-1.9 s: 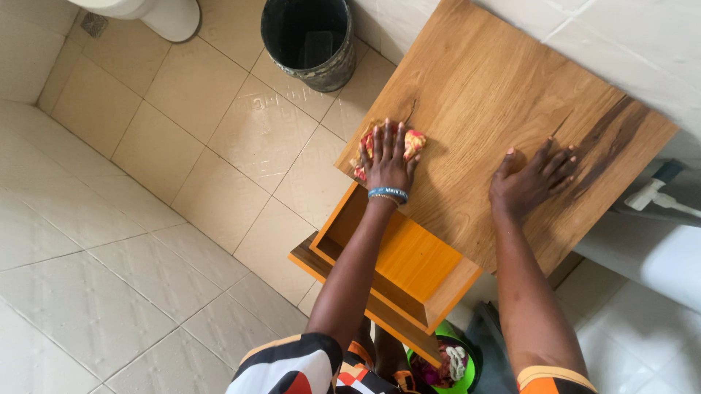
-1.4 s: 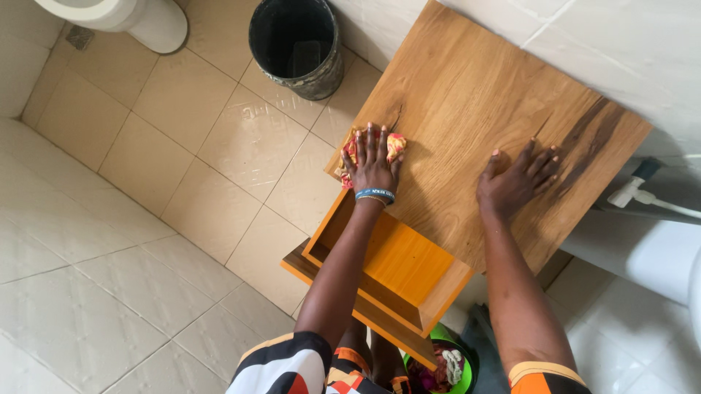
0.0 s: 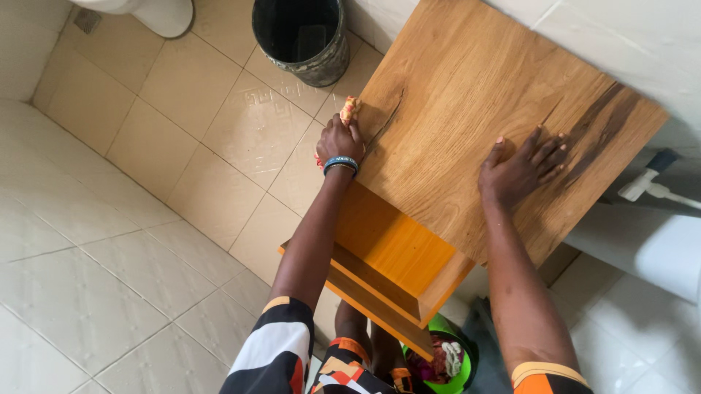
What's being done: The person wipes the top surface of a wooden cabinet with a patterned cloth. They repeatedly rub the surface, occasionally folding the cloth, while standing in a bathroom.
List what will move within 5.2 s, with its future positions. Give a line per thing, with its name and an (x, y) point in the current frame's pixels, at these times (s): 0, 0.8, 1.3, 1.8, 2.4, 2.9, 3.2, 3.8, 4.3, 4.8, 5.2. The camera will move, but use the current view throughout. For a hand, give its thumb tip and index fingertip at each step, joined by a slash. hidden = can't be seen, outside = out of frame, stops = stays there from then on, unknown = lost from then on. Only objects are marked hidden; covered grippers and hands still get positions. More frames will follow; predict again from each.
red and yellow patterned cloth: (342, 125) (348, 129) (347, 143) (356, 128) (371, 126) (378, 130) (378, 109) (382, 115) (384, 110) (386, 93) (388, 108)
left hand: (355, 119)/(343, 118) (359, 137)/(335, 123) (369, 148)/(348, 120) (382, 128)/(363, 97) (398, 133)/(387, 99) (404, 143)/(394, 107) (406, 120)/(399, 85) (411, 130)/(401, 94) (409, 128)/(401, 89) (416, 101)/(407, 67) (416, 123)/(406, 87)

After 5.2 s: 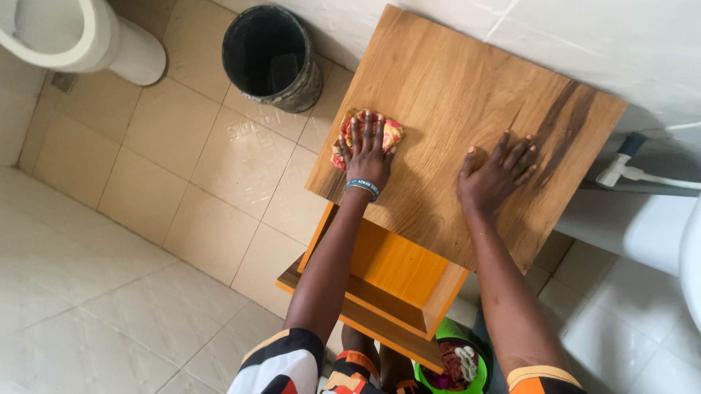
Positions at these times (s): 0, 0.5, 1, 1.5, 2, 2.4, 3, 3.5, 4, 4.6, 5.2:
red and yellow patterned cloth: (366, 138) (368, 131) (369, 128) (382, 169) (384, 142) (387, 141) (385, 148) (385, 165) (384, 144) (381, 146) (380, 157)
left hand: (395, 148)/(380, 116) (397, 138)/(383, 106) (401, 136)/(386, 104) (409, 178)/(397, 147) (414, 152)/(405, 122) (413, 150)/(398, 119) (413, 149)/(394, 120) (411, 170)/(392, 142) (411, 154)/(393, 124) (408, 154)/(393, 124) (405, 172)/(393, 141)

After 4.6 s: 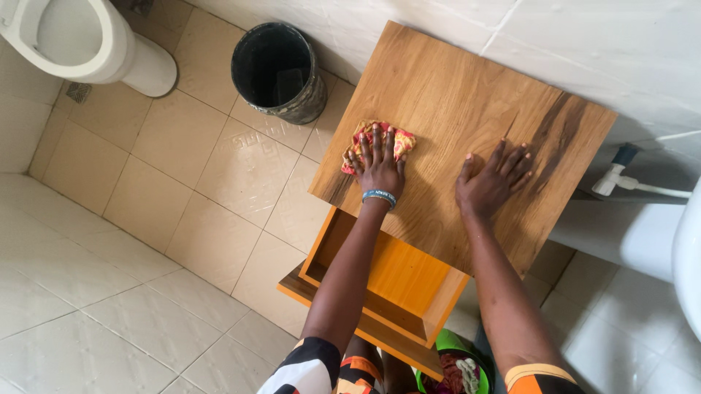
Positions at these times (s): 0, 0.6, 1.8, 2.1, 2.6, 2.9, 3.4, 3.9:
red and yellow patterned cloth: (378, 148) (377, 158) (394, 163) (395, 154) (392, 159) (380, 189) (362, 176) (347, 168)
left hand: (404, 155)/(389, 126) (401, 173)/(390, 143) (419, 185)/(411, 152) (421, 172)/(412, 137) (405, 180)/(404, 147) (393, 210)/(390, 176) (383, 185)/(372, 156) (371, 168)/(348, 143)

